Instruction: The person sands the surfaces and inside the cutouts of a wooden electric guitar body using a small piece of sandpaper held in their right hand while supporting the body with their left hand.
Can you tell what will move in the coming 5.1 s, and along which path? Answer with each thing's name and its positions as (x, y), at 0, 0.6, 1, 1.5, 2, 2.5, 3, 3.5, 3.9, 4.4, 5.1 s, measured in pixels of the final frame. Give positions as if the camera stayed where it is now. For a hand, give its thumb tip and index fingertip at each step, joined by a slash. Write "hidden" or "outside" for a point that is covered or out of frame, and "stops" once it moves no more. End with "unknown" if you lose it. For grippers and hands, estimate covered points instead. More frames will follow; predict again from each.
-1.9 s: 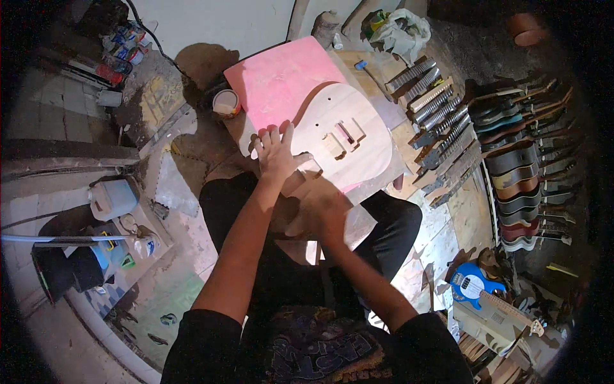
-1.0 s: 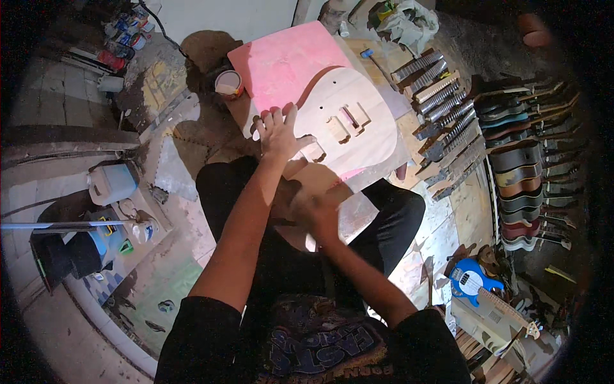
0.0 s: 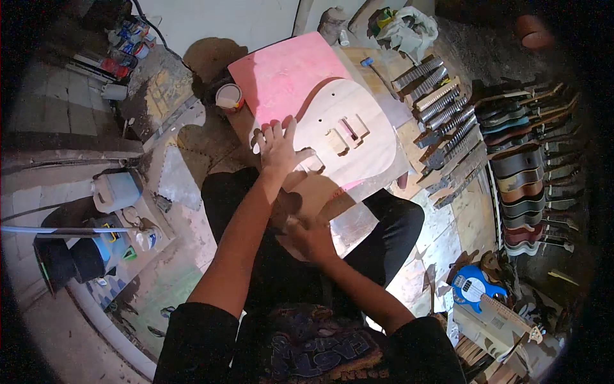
sandpaper wrapped around a small block: (294, 222) (341, 171) (330, 179) (364, 157) (393, 152) (394, 150) (375, 169) (320, 192) (340, 178) (338, 169) (382, 135)
right hand: (297, 227)/(299, 217) (332, 182)/(342, 165) (330, 191)/(336, 181) (359, 159)/(365, 149) (386, 153)/(397, 149) (389, 151)/(398, 149) (375, 169)/(386, 165) (326, 196)/(333, 186) (340, 185)/(346, 172) (339, 178)/(347, 169) (374, 139)/(379, 137)

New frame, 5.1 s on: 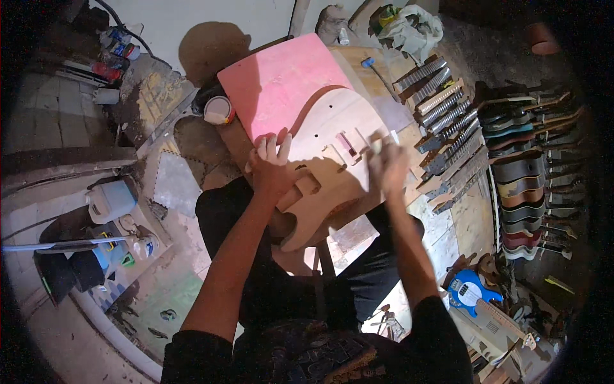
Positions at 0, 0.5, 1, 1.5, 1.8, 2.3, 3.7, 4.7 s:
sandpaper wrapped around a small block: (380, 149) (364, 157) (334, 176) (327, 188) (383, 153) (376, 153) (387, 150) (389, 161)
right hand: (371, 153)/(377, 151) (357, 168)/(365, 156) (329, 173)/(331, 168) (328, 193)/(337, 186) (375, 157)/(383, 149) (376, 153)/(384, 150) (376, 156)/(391, 145) (380, 162)/(394, 158)

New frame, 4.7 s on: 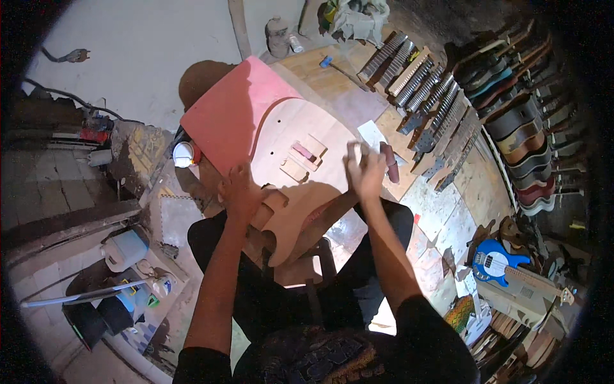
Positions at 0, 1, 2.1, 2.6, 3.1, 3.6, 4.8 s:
sandpaper wrapped around a small block: (358, 155) (356, 170) (369, 148) (373, 149) (347, 161) (363, 142) (324, 163)
right hand: (349, 158)/(362, 149) (350, 172)/(361, 164) (361, 153)/(373, 145) (366, 152)/(377, 149) (337, 165)/(352, 156) (351, 146)/(364, 140) (321, 173)/(329, 156)

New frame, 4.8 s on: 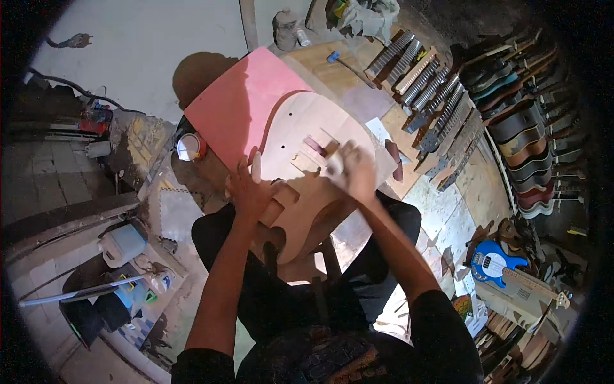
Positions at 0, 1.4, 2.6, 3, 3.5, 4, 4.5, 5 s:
sandpaper wrapped around a small block: (338, 160) (346, 148) (400, 176) (398, 174) (397, 179) stops
left hand: (283, 185)/(256, 154) (277, 185)/(249, 153) (367, 178)/(372, 155) (364, 160)/(366, 133) (342, 122)/(333, 97) (376, 168)/(374, 137) (367, 138)/(354, 115) (322, 116)/(309, 91)
right hand: (334, 170)/(342, 154) (337, 155)/(350, 148) (397, 184)/(399, 181) (390, 180)/(392, 177) stops

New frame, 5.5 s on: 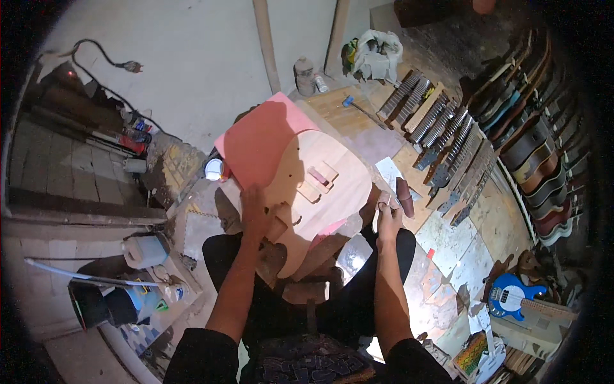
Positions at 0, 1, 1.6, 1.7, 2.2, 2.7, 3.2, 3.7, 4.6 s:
unfinished wooden electric guitar body: (307, 195) (307, 195) (307, 195) (307, 195) (314, 194) (319, 192) (319, 194) (324, 195) (327, 194)
sandpaper wrapped around a small block: (387, 202) (373, 212) (375, 211) (374, 211) (376, 208) (371, 170) (312, 205) (346, 194) (325, 214)
left hand: (275, 205)/(259, 186) (315, 213)/(290, 189) (316, 222)/(295, 194) (320, 230)/(303, 199) (280, 197)/(263, 184) (296, 226)/(281, 212) (301, 241)/(289, 222) (305, 243)/(294, 224) (308, 246)/(293, 222)
right hand: (382, 205)/(387, 201) (366, 216)/(378, 208) (368, 213)/(378, 207) (368, 213)/(378, 207) (374, 210)/(377, 206) (361, 176)/(364, 175) (314, 213)/(317, 203) (331, 205)/(339, 192) (324, 216)/(327, 208)

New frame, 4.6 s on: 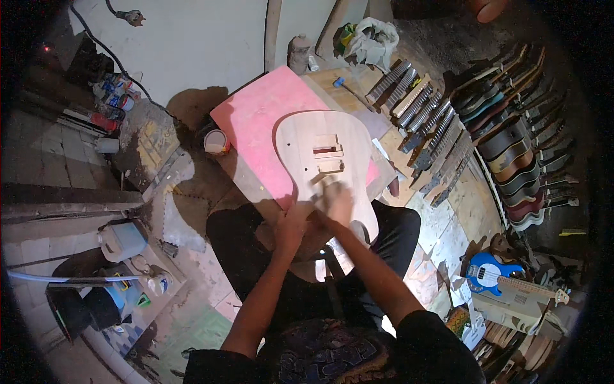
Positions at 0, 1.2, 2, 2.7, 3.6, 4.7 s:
sandpaper wrapped around a small block: (325, 190) (331, 210) (315, 185) (351, 169) (377, 162) (379, 197)
left hand: (309, 223)/(292, 200) (324, 214)/(318, 194) (310, 227)/(295, 201) (308, 229)/(293, 203) (309, 219)/(290, 196) (296, 197)/(286, 178)
right hand: (324, 192)/(327, 185) (339, 201)/(324, 195) (314, 196)/(318, 188) (341, 179)/(342, 173) (373, 166)/(382, 161) (370, 198)/(372, 194)

